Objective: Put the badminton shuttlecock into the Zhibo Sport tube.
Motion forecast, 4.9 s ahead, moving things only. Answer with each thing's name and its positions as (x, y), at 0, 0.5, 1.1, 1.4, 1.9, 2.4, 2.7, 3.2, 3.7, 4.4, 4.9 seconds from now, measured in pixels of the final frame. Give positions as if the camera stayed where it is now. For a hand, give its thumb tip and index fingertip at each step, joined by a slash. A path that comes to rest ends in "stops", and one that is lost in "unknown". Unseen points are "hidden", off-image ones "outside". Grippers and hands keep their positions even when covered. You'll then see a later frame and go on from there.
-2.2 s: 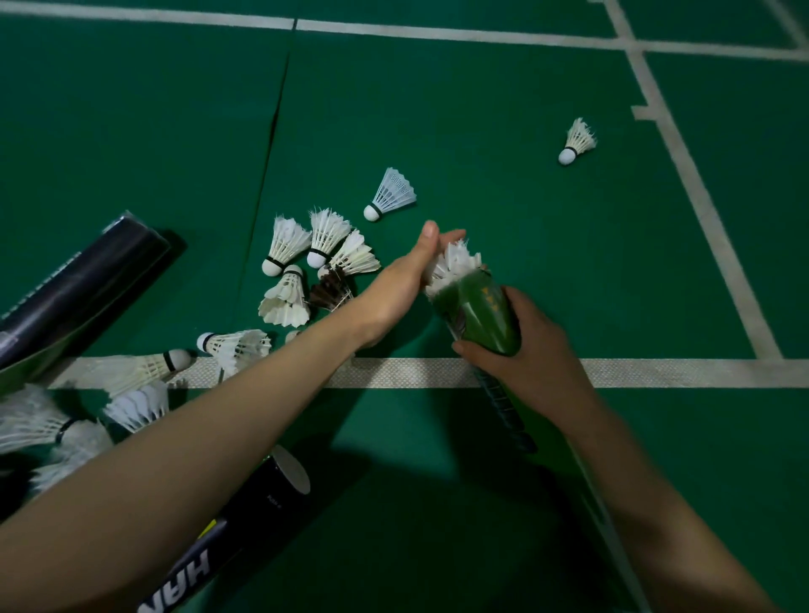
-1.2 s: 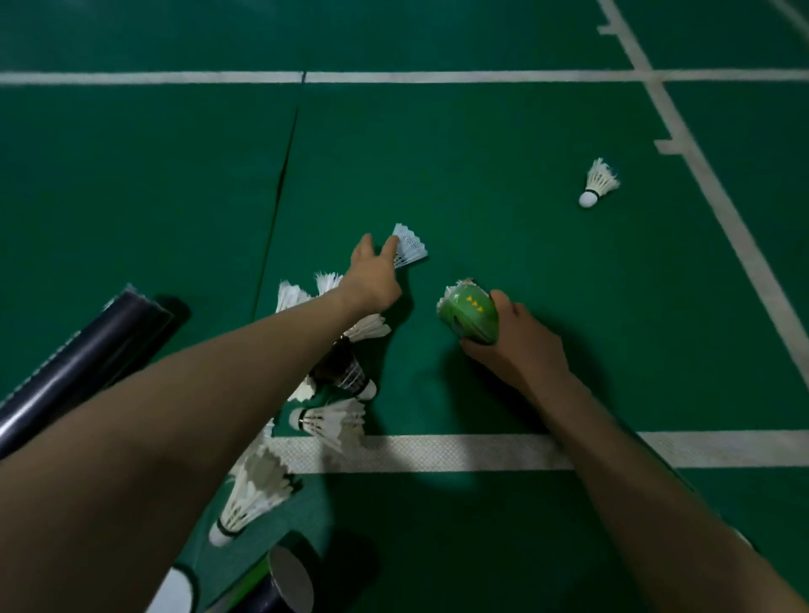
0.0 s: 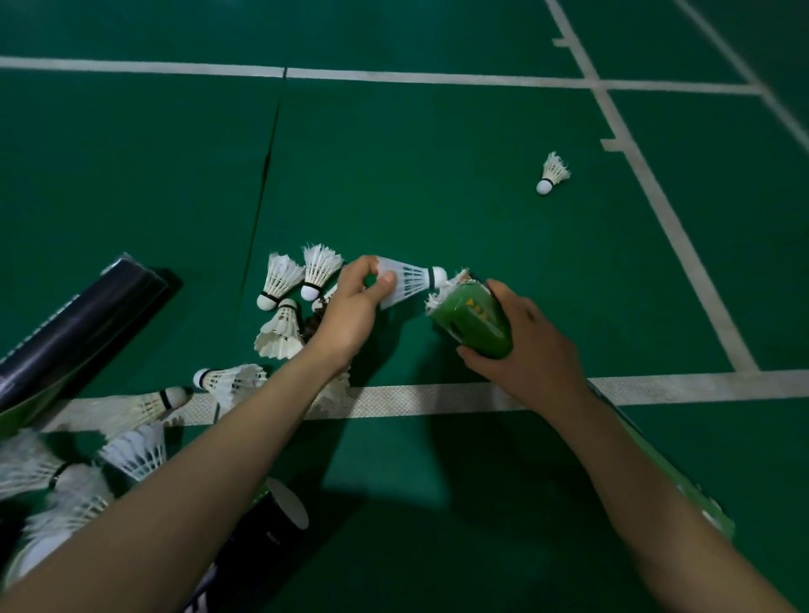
green Zhibo Sport tube: (582, 404) (584, 411) (578, 409) (582, 402) (564, 255) (581, 250) (578, 249) (580, 248) (580, 249) (577, 246) (588, 407)
bluish-white plastic shuttlecock: (407, 281) (426, 287) (445, 295) (495, 261) (551, 223) (574, 222) (572, 222) (573, 222) (573, 221) (567, 222) (450, 302)
white feather shuttlecock: (552, 173) (552, 173) (552, 173) (552, 173) (552, 173) (552, 173) (555, 170) (538, 163) (506, 164) (511, 260) (395, 302)
left hand: (397, 272)/(392, 285) (420, 277)/(414, 285) (445, 265)/(466, 249) (460, 261)/(481, 252) (509, 249)/(503, 244) (529, 220)/(541, 197) (539, 204)/(555, 177) (545, 189)/(538, 182) (522, 188)/(523, 175) (519, 249)/(510, 239) (391, 273)/(382, 268)
right hand: (459, 347)/(487, 276) (459, 363)/(481, 285) (459, 364)/(480, 286) (463, 347)/(486, 278) (548, 268)/(581, 230) (563, 265)/(597, 249) (564, 262)/(598, 237) (566, 260)/(603, 232) (566, 260)/(602, 233) (561, 272)/(597, 245) (467, 365)/(490, 298)

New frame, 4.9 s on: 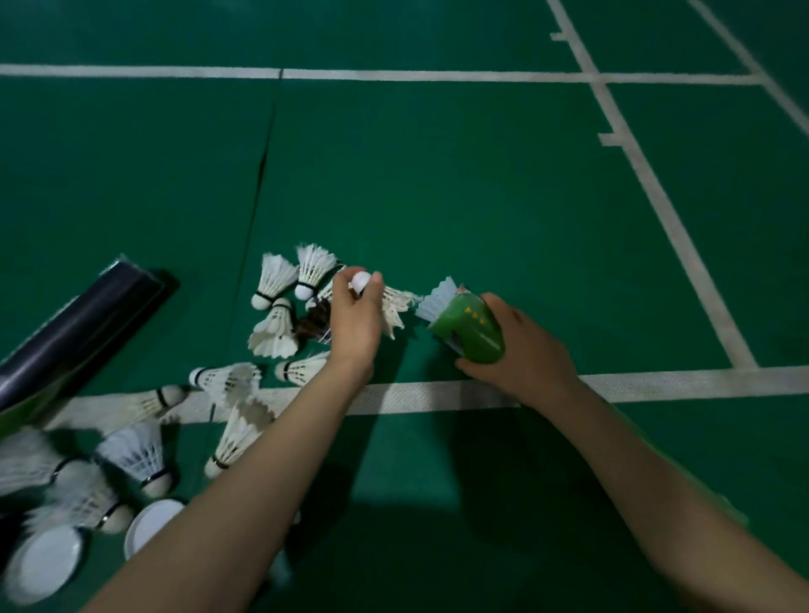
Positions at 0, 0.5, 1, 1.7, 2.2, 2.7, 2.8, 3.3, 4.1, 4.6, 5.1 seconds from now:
green Zhibo Sport tube: (575, 404) (549, 466) (538, 467) (520, 450) (397, 355) (453, 420) (452, 425) (447, 440) (372, 391) (360, 406) (336, 402)
bluish-white plastic shuttlecock: (437, 301) (384, 374) (378, 374) hidden hidden hidden hidden hidden hidden hidden hidden
white feather shuttlecock: (383, 301) (351, 360) (343, 371) (349, 339) (353, 315) (306, 333) (303, 342) hidden hidden hidden hidden
white feather shuttlecock: (303, 369) (303, 369) (303, 369) (303, 369) (303, 369) hidden hidden hidden (298, 392) (239, 362) (246, 386)
left hand: (377, 272)/(369, 268) (356, 340)/(358, 328) (364, 365)/(366, 352) (371, 328)/(391, 314) (375, 334)/(348, 307) (321, 366)/(292, 314) (315, 379)/(291, 329) (308, 397)/(292, 342) (301, 389)/(328, 334) (280, 360)/(258, 332) (268, 347)/(290, 329)
right hand: (455, 363)/(478, 296) (412, 434)/(431, 346) (403, 435)/(420, 347) (384, 416)/(401, 332) (360, 392)/(387, 305) (321, 401)/(344, 312) (319, 410)/(338, 320) (313, 423)/(324, 338) (347, 429)/(373, 340) (337, 449)/(362, 359) (312, 444)/(335, 346)

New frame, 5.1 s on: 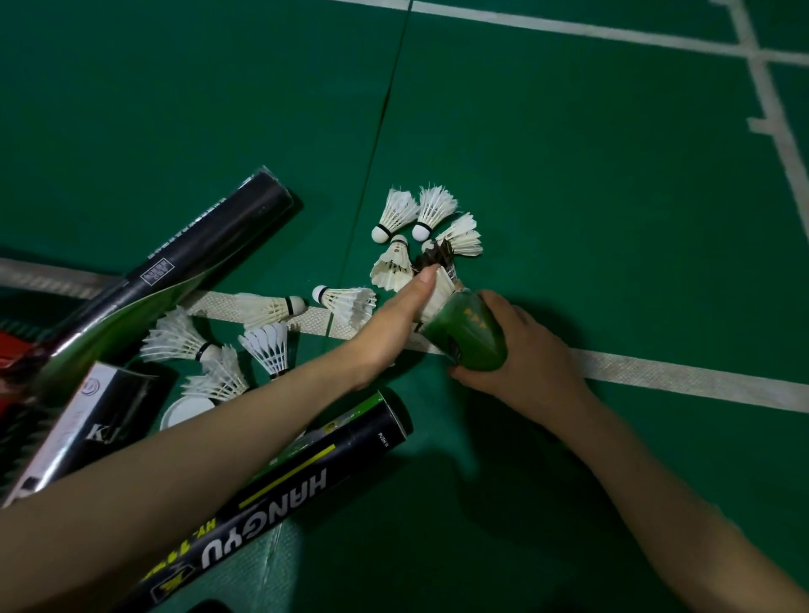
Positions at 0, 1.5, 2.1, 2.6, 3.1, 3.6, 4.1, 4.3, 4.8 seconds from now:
green Zhibo Sport tube: (473, 336) (417, 368) (420, 392) (428, 383) (530, 430) (528, 424) stops
white tube lid: (286, 428) (286, 428) (286, 428) (277, 434) (328, 337) (365, 331) (348, 318) (359, 326) (371, 325)
white feather shuttlecock: (439, 296) (273, 443) stops
left hand: (428, 271)/(434, 260) (293, 345)/(294, 344) (286, 430)/(295, 397) (268, 395)/(271, 385) (303, 321)/(321, 298) (376, 307)/(397, 296) (361, 282)/(379, 289) (378, 290)/(403, 291) (372, 282)/(400, 284)
right hand: (446, 369)/(476, 284) (397, 406)/(412, 323) (411, 425)/(416, 346) (412, 420)/(432, 336) (415, 400)/(436, 330) (403, 392)/(416, 309) (403, 390)/(419, 310) (405, 388)/(423, 308) (396, 394)/(410, 311)

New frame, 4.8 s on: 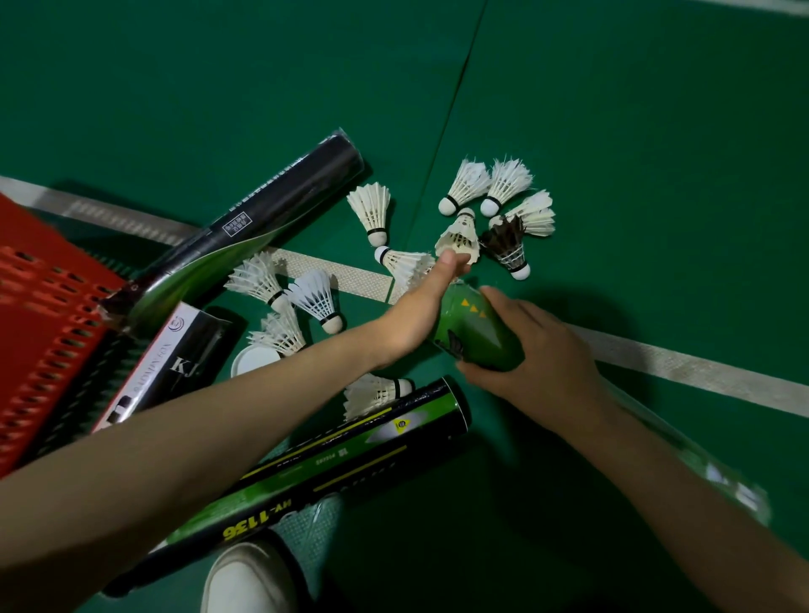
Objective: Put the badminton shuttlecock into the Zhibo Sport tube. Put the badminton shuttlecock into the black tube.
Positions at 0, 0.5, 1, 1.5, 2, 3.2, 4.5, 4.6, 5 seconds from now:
green Zhibo Sport tube: (597, 404) (598, 398) (628, 385) (608, 385) (496, 367) (366, 443) (368, 454) stops
black tube with green swoosh: (235, 231) (235, 231) (235, 231) (235, 231) (235, 231) (235, 231) (231, 224) (242, 218) (266, 257)
black Hangyu tube: (291, 484) (291, 484) (288, 491) (291, 416) (300, 418) (340, 409) (331, 384) stops
white tube lid: (442, 293) (453, 294) (463, 295) (435, 336) hidden hidden hidden hidden hidden
white feather shuttlecock: (378, 342) (378, 342) (378, 342) (378, 342) (378, 342) (378, 342) (321, 249) (330, 230) (428, 223)
left hand: (448, 249)/(471, 255) (455, 237)/(476, 252) (438, 442)/(431, 361) (412, 333)/(404, 286) (406, 355)/(407, 291) (440, 365)/(449, 320) (291, 216)/(280, 158) (310, 214)/(302, 145) (352, 258)/(361, 171)
right hand: (459, 363)/(481, 283) (458, 352)/(478, 273) (491, 341)/(514, 264) (480, 382)/(483, 297) (515, 387)/(466, 326) (450, 460)/(435, 399) (385, 272)/(377, 259) (396, 259)/(380, 247) (473, 244)/(454, 232)

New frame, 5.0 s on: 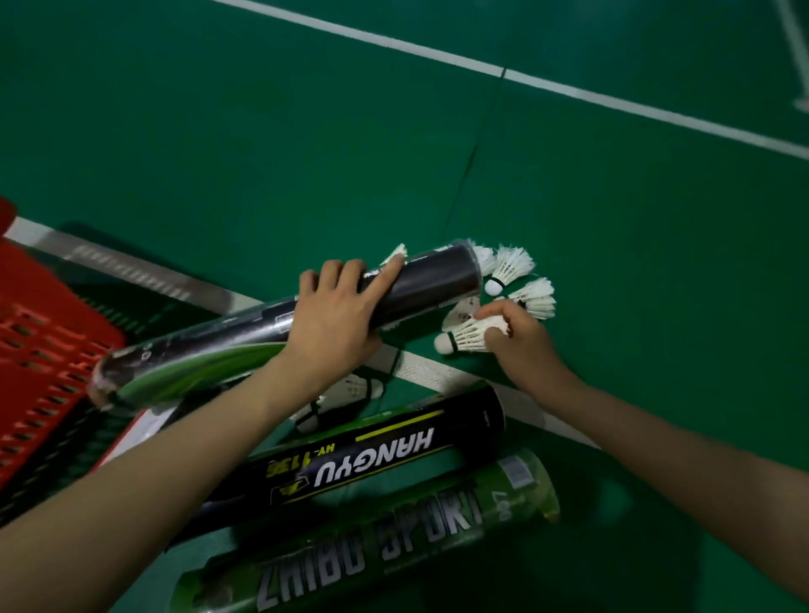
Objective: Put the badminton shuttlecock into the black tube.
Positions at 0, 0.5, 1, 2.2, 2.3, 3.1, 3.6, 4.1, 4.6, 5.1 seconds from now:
black tube with green swoosh: (288, 331) (290, 377) (306, 389) (292, 398) (296, 397) (255, 402) (255, 405) (296, 393) (302, 397) (285, 409)
white feather shuttlecock: (471, 335) (539, 310) hidden hidden hidden hidden hidden hidden hidden hidden
black feather shuttlecock: (514, 331) (514, 331) hidden (503, 287) (495, 292) hidden hidden hidden hidden hidden
white feather shuttlecock: (461, 312) (461, 312) (461, 312) (461, 312) (461, 312) (468, 310) (494, 311) hidden hidden hidden
white feather shuttlecock: (532, 298) (532, 298) (532, 298) (532, 298) (532, 298) (532, 298) (532, 298) (532, 298) (525, 301) (517, 291)
left hand: (369, 334)/(388, 255) (382, 390)/(393, 298) (400, 383)/(406, 288) (395, 381)/(398, 288) (397, 380)/(400, 286) (365, 374)/(364, 285) (369, 377)/(376, 289) (399, 380)/(411, 285) (405, 378)/(413, 293) (399, 382)/(403, 294)
right hand: (488, 331)/(470, 317) (548, 292)/(551, 280) (502, 284)/(485, 278) (505, 275)/(511, 287) (496, 278)/(496, 289) (472, 303)/(468, 302) (507, 303)/(505, 277) (482, 277)/(478, 260) (534, 306)/(531, 284) (537, 288)/(534, 261)

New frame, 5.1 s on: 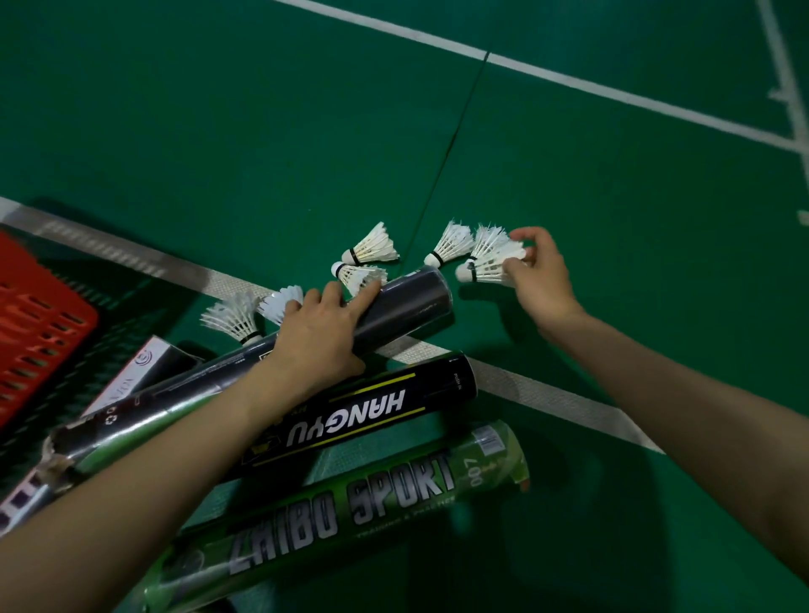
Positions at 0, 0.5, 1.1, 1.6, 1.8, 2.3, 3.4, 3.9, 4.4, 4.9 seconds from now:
black tube with green swoosh: (253, 374) (262, 364) (268, 338) (249, 351) (258, 358) (268, 366) (233, 364) (254, 355) (165, 365) (175, 373)
white feather shuttlecock: (490, 265) (467, 260) hidden hidden hidden hidden hidden hidden hidden hidden
white feather shuttlecock: (488, 243) (484, 244) (481, 245) (488, 262) (490, 257) (471, 264) hidden hidden hidden hidden
white feather shuttlecock: (450, 244) (450, 244) (450, 244) (450, 244) (450, 244) (450, 244) (453, 265) (446, 246) hidden hidden
cream feather shuttlecock: (370, 246) (370, 246) (370, 246) (370, 246) (370, 246) (370, 246) (370, 246) (370, 246) (377, 243) (395, 259)
left hand: (372, 353)/(376, 265) (375, 346)/(385, 249) (376, 317)/(375, 236) (367, 327)/(369, 245) (374, 338)/(380, 249) (381, 350)/(387, 253) (347, 333)/(344, 247) (367, 332)/(367, 237) (294, 319)/(278, 228) (295, 327)/(281, 242)
right hand: (509, 261)/(506, 235) (471, 230)/(459, 226) (479, 247)/(494, 214) (489, 255)/(500, 241) (498, 244)/(501, 231) (470, 212)/(459, 225) (455, 249)/(455, 247) (448, 205)/(444, 204) (379, 239)/(380, 228) (392, 241)/(393, 236)

